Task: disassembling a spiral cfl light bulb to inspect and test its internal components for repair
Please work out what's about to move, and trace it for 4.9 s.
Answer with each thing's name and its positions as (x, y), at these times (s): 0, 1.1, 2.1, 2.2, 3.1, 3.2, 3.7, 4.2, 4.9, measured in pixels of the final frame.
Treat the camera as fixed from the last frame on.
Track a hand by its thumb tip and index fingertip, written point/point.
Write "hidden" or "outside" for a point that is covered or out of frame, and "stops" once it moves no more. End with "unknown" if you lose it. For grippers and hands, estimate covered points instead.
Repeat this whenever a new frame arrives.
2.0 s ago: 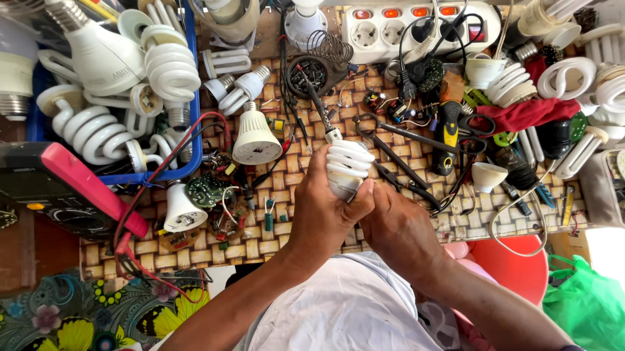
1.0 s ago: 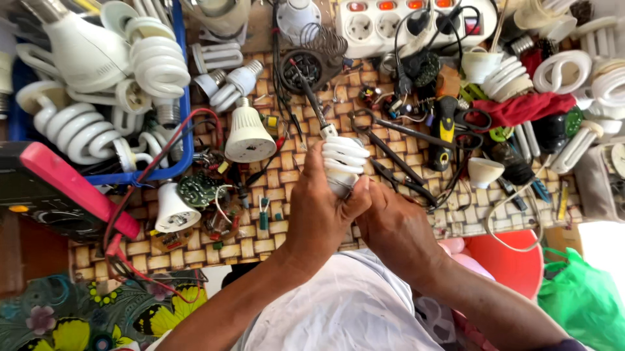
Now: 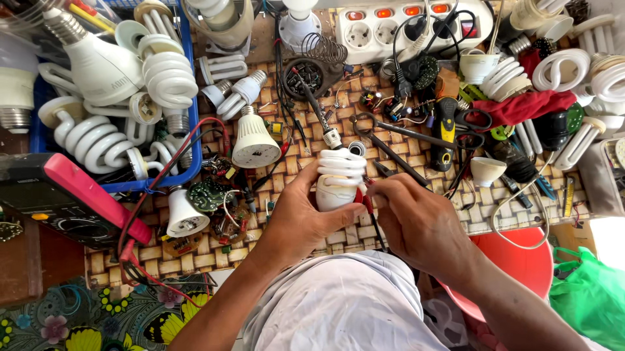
white spiral CFL bulb with circuit board: (340, 175) (337, 174) (333, 167) (333, 163) (347, 156) (354, 154) (372, 154) (390, 154) (353, 171)
white plastic bulb base housing: (334, 199) (329, 198) (325, 192) (326, 189) (338, 184) (342, 180) (356, 174) (371, 171) (368, 158)
knife with dark brown handle: (369, 190) (354, 199) hidden hidden (357, 184) (362, 181) (497, 109) (524, 132) (524, 132)
left hand: (365, 209)/(351, 167) (357, 210)/(349, 172) (368, 202)/(326, 147) (366, 202)/(331, 147) (372, 190)/(334, 134) (377, 188)/(334, 131) (398, 181)/(362, 132) (395, 208)/(363, 134) (379, 184)/(350, 141)
right hand: (381, 201)/(373, 189) (358, 208)/(360, 204) (350, 210)/(347, 203) (355, 202)/(348, 188) (362, 200)/(358, 189) (366, 199)/(364, 193) (497, 126)/(500, 100) (409, 150)/(391, 123) (384, 176)/(388, 126)

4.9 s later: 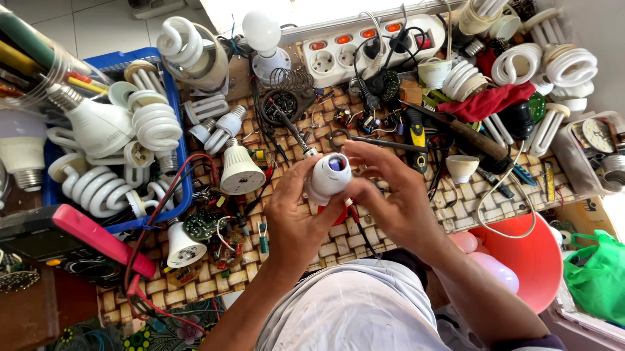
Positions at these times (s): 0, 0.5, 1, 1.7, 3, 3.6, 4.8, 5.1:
white spiral CFL bulb with circuit board: (322, 185) (320, 185) (324, 193) (324, 205) (308, 217) (298, 221) (284, 232) (274, 235)
white plastic bulb base housing: (333, 173) (344, 175) (448, 117) (454, 109) stops
black-handled needle-nose pliers: (380, 192) (380, 192) (380, 192) (380, 192) (386, 176) (375, 190) (350, 214) (369, 216)
left hand: (349, 194)/(317, 159) (343, 192)/(319, 165) (344, 203)/(318, 172) (331, 218)/(325, 181) (297, 203)/(311, 201) (324, 233)/(305, 202) (310, 242)/(303, 211) (303, 241)/(282, 209)
right hand: (346, 186)/(346, 142) (329, 197)/(336, 151) (432, 125)/(458, 98) (446, 113)/(473, 87) (386, 183)/(384, 171) (375, 199)/(371, 170) (346, 222)/(361, 222) (362, 225)/(370, 223)

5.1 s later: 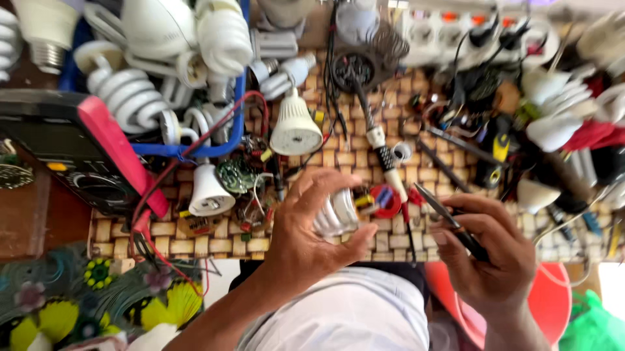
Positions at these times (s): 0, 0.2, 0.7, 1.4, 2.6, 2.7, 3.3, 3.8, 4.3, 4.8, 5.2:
black-handled needle-nose pliers: (451, 221) (423, 232) (388, 212) (397, 218) (395, 224) (394, 223) (392, 218) (386, 224) (385, 222) (389, 228) (387, 222)
left hand: (373, 228)/(359, 184) (363, 215)/(348, 180) (357, 210)/(346, 189) (366, 212)/(358, 191) (367, 217)/(353, 196) (366, 216)/(352, 195) (368, 215)/(356, 194) (362, 211)/(347, 197) stops
right hand: (441, 229)/(445, 229) (422, 248)/(422, 244) (390, 232)/(396, 225) (395, 234)/(411, 240) (395, 241)/(402, 248) (394, 243)/(403, 243) (392, 237)/(403, 242) (386, 243)/(400, 247) (385, 241)/(399, 246) (387, 247)/(399, 252) (384, 241)/(400, 246)

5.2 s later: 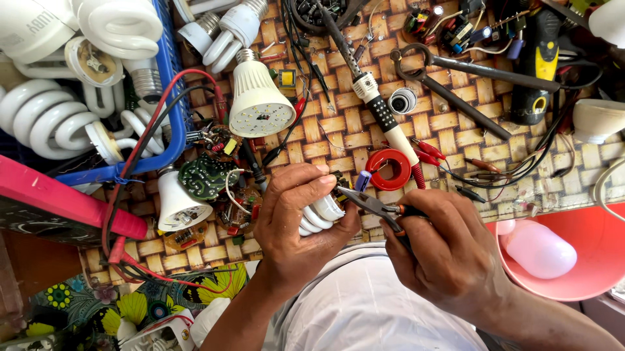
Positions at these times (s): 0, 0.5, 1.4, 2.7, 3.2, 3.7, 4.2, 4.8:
white spiral CFL bulb with circuit board: (324, 210) (325, 206) (325, 211) (324, 214) (319, 210) (314, 199) (321, 194) (323, 193)
black-handled needle-nose pliers: (383, 211) (381, 204) (362, 202) (361, 164) (353, 169) (394, 203) stops
left hand: (357, 199)/(330, 182) (354, 198)/(331, 181) (359, 207)/(336, 180) (353, 209)/(334, 188) (358, 207)/(331, 181) (344, 190)/(317, 172) (344, 189)/(323, 167) (347, 188)/(327, 166)
right hand: (388, 227)/(410, 229) (386, 221)/(405, 220) (359, 221)/(370, 203) (361, 186)/(371, 169) (357, 190)/(367, 181) (398, 221)/(408, 213) (391, 216)/(404, 210) (396, 217)/(409, 212)

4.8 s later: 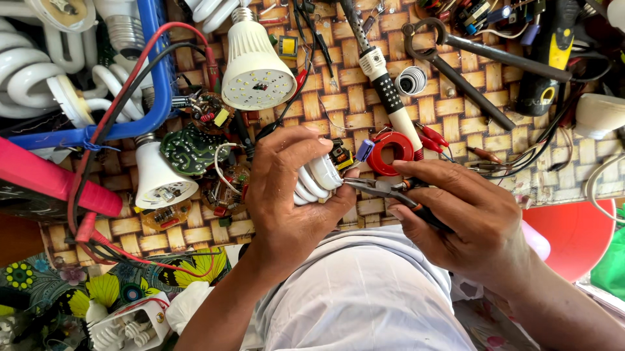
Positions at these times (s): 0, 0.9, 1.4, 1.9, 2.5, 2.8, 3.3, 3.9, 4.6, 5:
left hand: (344, 174)/(326, 148) (349, 174)/(337, 145) (352, 168)/(341, 148) (347, 168)/(342, 147) (345, 166)/(335, 140) (340, 167)/(336, 142) (342, 164)/(337, 143) (340, 175)/(338, 149) stops

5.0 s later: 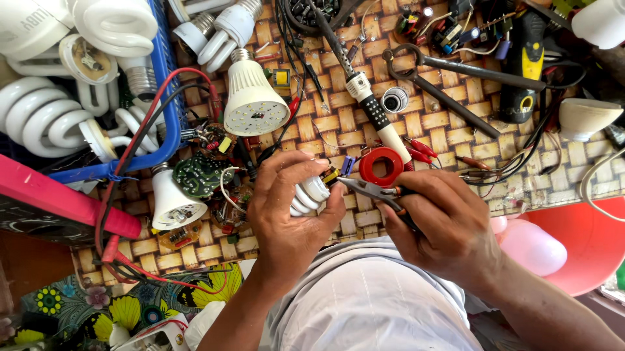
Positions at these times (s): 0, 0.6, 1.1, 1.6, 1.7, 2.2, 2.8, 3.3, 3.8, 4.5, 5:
white spiral CFL bulb with circuit board: (311, 192) (313, 202) (337, 225) (345, 227) (343, 223) (346, 215) (330, 205) (315, 198) (315, 195) (314, 195) (310, 195)
black-handled needle-nose pliers: (383, 194) (409, 174) (395, 188) (401, 184) (400, 184) (407, 175) (416, 175) (386, 209) (380, 207) (377, 208) (374, 201)
left hand: (337, 183)/(324, 166) (354, 199)/(328, 176) (369, 254)/(345, 196) (392, 259)/(357, 188) (384, 242)/(354, 185) (382, 241)/(343, 183) (367, 213)/(335, 171) (339, 188)/(326, 171) (336, 186)/(324, 166) (333, 183)/(318, 165) (327, 187)/(316, 165)
right hand: (383, 208)/(406, 213) (395, 201)/(400, 188) (384, 224)/(388, 204) (383, 221)/(386, 205) (385, 219)/(383, 206) (385, 216)/(389, 208) (409, 197)/(389, 195) (382, 223)/(392, 222) (378, 219)/(390, 222) (379, 218)/(401, 228) (376, 212)/(401, 219)

